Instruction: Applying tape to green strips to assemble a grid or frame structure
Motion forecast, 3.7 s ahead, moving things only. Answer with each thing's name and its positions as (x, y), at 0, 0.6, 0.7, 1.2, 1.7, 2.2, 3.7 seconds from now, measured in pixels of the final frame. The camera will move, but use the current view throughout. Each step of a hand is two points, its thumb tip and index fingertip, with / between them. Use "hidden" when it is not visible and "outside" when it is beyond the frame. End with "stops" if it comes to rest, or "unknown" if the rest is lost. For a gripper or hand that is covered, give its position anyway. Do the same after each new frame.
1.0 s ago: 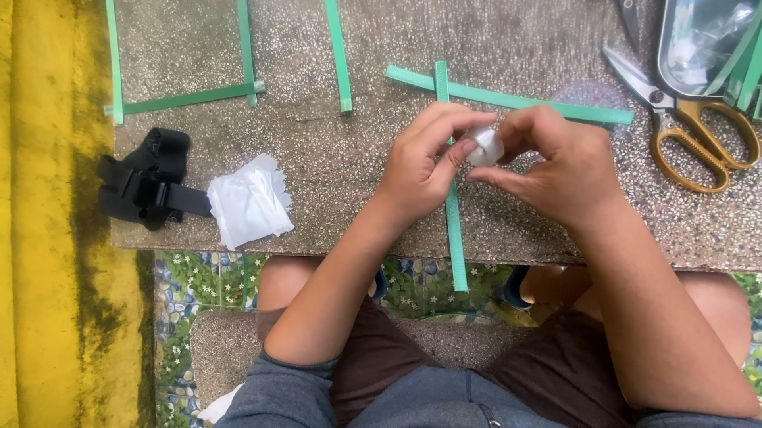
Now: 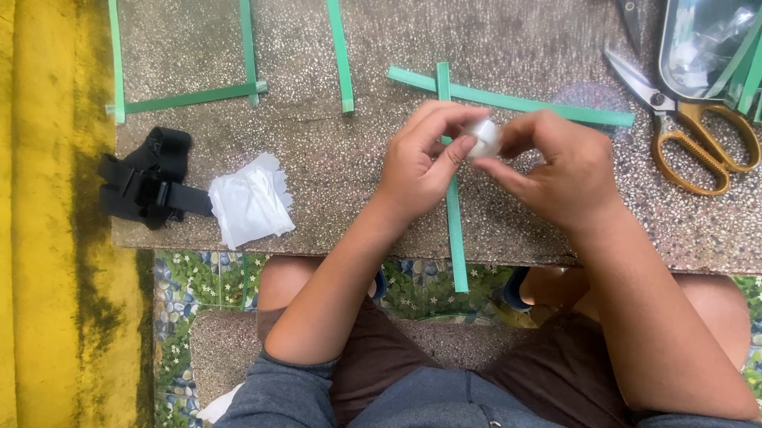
left hand: (474, 139)/(486, 116) (495, 164)/(492, 104) (494, 161)/(493, 114) (480, 150)/(487, 129) (481, 149)/(484, 132) (481, 149)/(484, 131) (483, 145)/(481, 118)
right hand: (476, 162)/(499, 140) (502, 140)/(496, 130) (507, 149)/(491, 134) (479, 180)/(500, 144) (474, 171)/(504, 160) (476, 180)/(500, 154) (473, 161)/(498, 133)

